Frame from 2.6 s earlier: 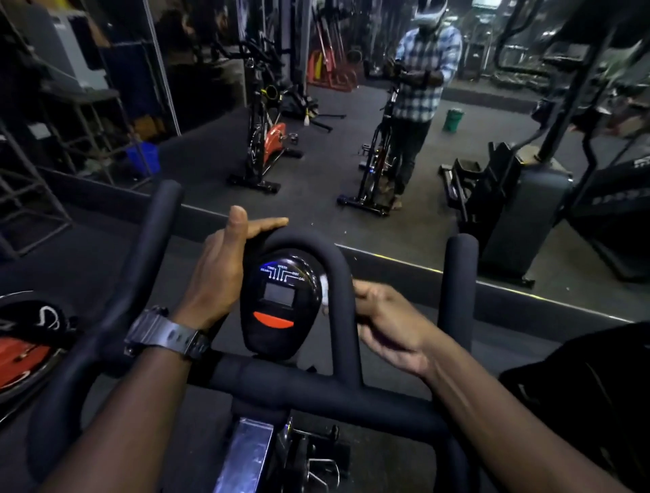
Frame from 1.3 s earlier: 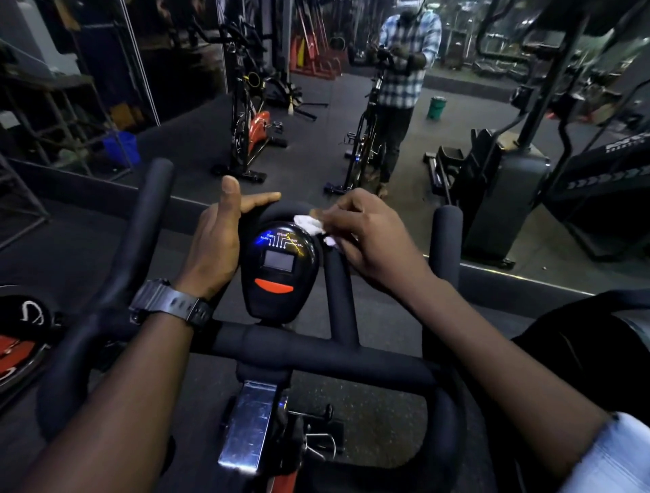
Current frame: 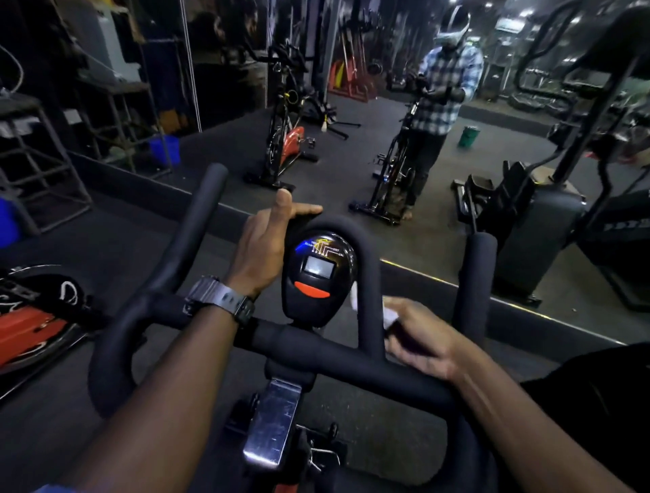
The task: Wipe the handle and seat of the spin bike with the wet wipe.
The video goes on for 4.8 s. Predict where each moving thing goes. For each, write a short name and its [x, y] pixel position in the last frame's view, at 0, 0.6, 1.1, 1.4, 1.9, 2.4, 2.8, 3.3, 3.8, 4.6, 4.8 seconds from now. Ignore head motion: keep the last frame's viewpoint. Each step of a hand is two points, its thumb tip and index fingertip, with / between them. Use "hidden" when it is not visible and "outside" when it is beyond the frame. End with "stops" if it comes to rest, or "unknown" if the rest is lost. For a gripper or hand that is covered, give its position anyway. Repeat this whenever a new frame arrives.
white wet wipe: [386, 315] [331, 210] [368, 268] [297, 290] [279, 308] [326, 223] [313, 226] [356, 276] [262, 231] [204, 307] [188, 327]
left hand: [280, 183]/[323, 206] [275, 184]/[320, 203] [273, 184]/[324, 214] [268, 183]/[323, 221] [264, 183]/[322, 219] [268, 184]/[322, 211] [266, 186]/[320, 211] [269, 182]/[317, 213] [204, 252]/[245, 270] [24, 285]/[109, 266] [21, 285]/[115, 267]
right hand: [361, 311]/[352, 313] [330, 206]/[325, 203] [378, 279]/[375, 269] [314, 309]/[299, 294] [294, 318]/[289, 308] [339, 227]/[336, 255] [338, 201]/[296, 228] [361, 214]/[303, 251] [279, 221]/[282, 215] [146, 307]/[136, 301] [194, 349]/[173, 344]

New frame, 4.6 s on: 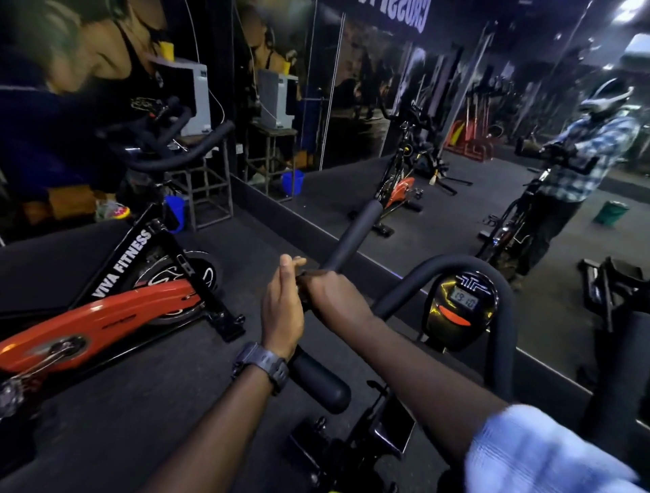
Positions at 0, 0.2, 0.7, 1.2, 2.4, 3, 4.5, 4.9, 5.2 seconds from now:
white wet wipe: [358, 305] [343, 317] [345, 326] [289, 296] [302, 399] [341, 417] [283, 299] [330, 239] [349, 213]
left hand: [279, 256]/[309, 258] [280, 255]/[311, 259] [275, 254]/[309, 261] [247, 261]/[283, 273] [228, 308]/[274, 308] [255, 306]/[283, 295] [257, 274]/[294, 280] [281, 258]/[301, 264] [297, 233]/[314, 244]
right hand: [314, 295]/[306, 288] [345, 335]/[329, 327] [354, 330]/[344, 329] [305, 306]/[296, 306] [321, 392]/[311, 391] [341, 398]/[334, 400] [290, 318]/[279, 310] [338, 246]/[334, 244] [360, 222]/[353, 222]

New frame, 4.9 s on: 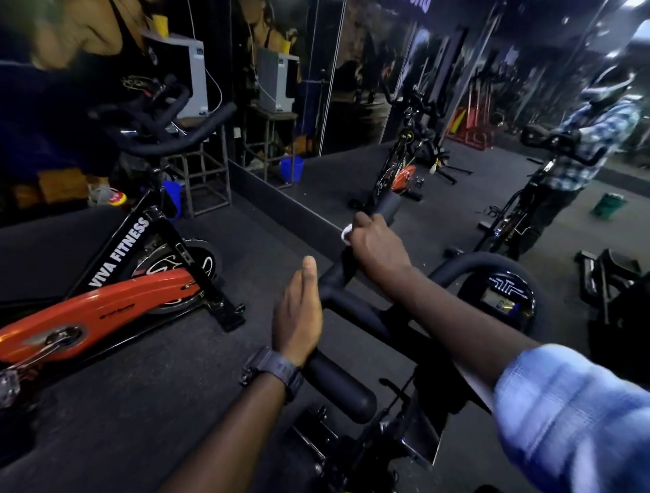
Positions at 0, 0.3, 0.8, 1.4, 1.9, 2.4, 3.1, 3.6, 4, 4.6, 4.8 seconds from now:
white wet wipe: [347, 234] [368, 207] [374, 207] [383, 243] [368, 254] [361, 222] [328, 262] [375, 351] [431, 459] [407, 465] outside
left hand: [303, 257]/[318, 261] [321, 230]/[332, 240] [331, 236]/[340, 235] [324, 238]/[342, 247] [330, 238]/[348, 249] [330, 238]/[347, 252] [299, 236]/[317, 245] [332, 319]/[334, 303] [438, 412]/[437, 376] outside/[374, 437] unknown
right hand: [357, 242]/[351, 240] [380, 217]/[371, 216] [386, 215]/[388, 212] [378, 243]/[378, 235] [368, 251]/[344, 258] [386, 218]/[372, 221] [333, 282]/[325, 270] [352, 349]/[342, 352] [430, 454]/[427, 455] [403, 471]/[397, 458] outside

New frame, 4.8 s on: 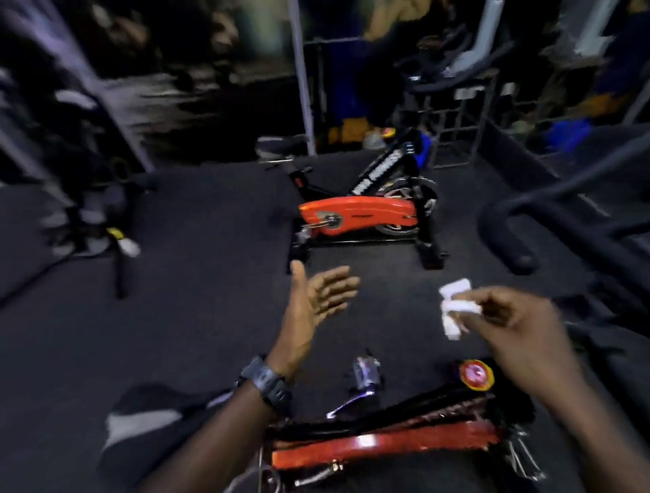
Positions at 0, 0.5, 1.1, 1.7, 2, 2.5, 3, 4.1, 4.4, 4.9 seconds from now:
white wet wipe: [456, 307] [222, 394] [205, 394] [205, 386] [216, 383] [157, 405] [150, 409] [112, 460] outside [217, 438]
left hand: [294, 253]/[349, 269] [97, 387]/[138, 387] [131, 397]/[149, 414] [148, 363]/[175, 377] [142, 371]/[166, 393] [123, 367]/[149, 395] [134, 358]/[151, 397] [120, 379]/[140, 400] [109, 424]/[147, 432] [176, 403]/[173, 411]
right hand: [452, 319]/[450, 307] [227, 399]/[216, 387] [207, 418]/[199, 406] [196, 408]/[204, 393] [198, 384]/[224, 373] [144, 413]/[158, 411] [142, 414]/[147, 414] [99, 463]/[114, 464] [121, 492]/[131, 487] [215, 432]/[220, 429]

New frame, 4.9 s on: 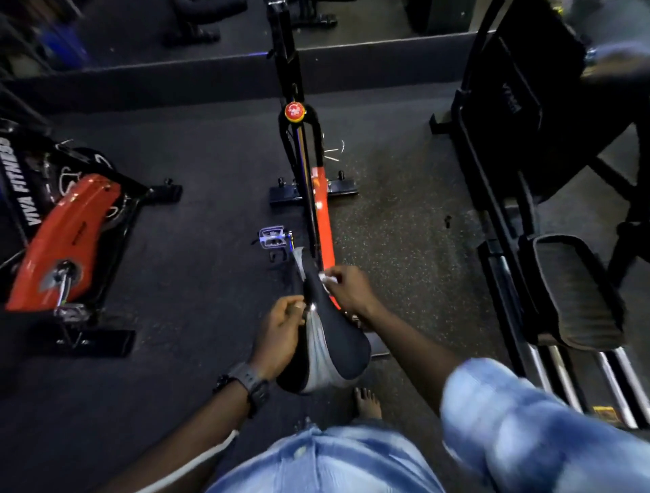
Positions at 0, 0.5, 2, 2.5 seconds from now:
white wet wipe: [328, 278] [354, 360] [286, 284] outside
left hand: [300, 306]/[307, 304] [276, 306]/[296, 312] [234, 261]/[266, 267] outside
right hand: [324, 279]/[321, 280] [358, 370]/[346, 361] [282, 282]/[283, 281] outside

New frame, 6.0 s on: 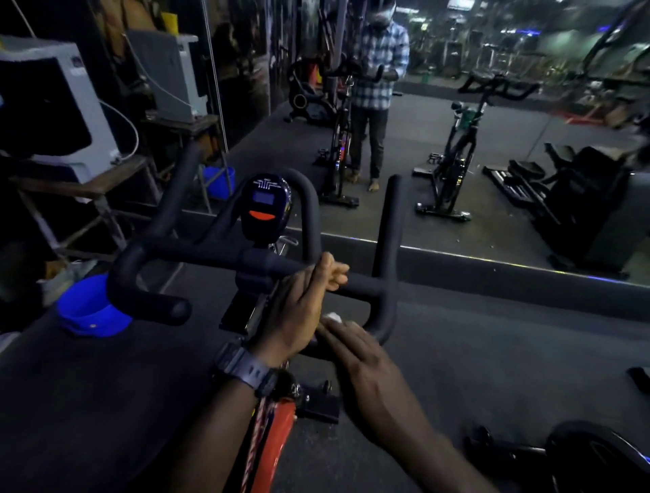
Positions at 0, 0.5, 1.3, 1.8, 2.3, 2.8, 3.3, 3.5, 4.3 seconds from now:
white wet wipe: [332, 319] [373, 300] [336, 355] [380, 352] [357, 332] [366, 316] [375, 302] [379, 268] [400, 267]
left hand: [322, 254]/[350, 269] [336, 271]/[349, 271] [311, 265]/[337, 262] [337, 278]/[343, 267] [349, 287]/[344, 264] [338, 279]/[341, 264] [367, 273]/[363, 276] [369, 282]/[364, 285] [371, 285]/[365, 286]
right hand: [335, 361]/[318, 327] [388, 316]/[374, 298] [336, 370]/[330, 357] [382, 345]/[387, 355] [367, 337]/[365, 331] [311, 330]/[309, 302] [379, 322]/[370, 308] [377, 281]/[378, 273] [400, 272]/[400, 273]

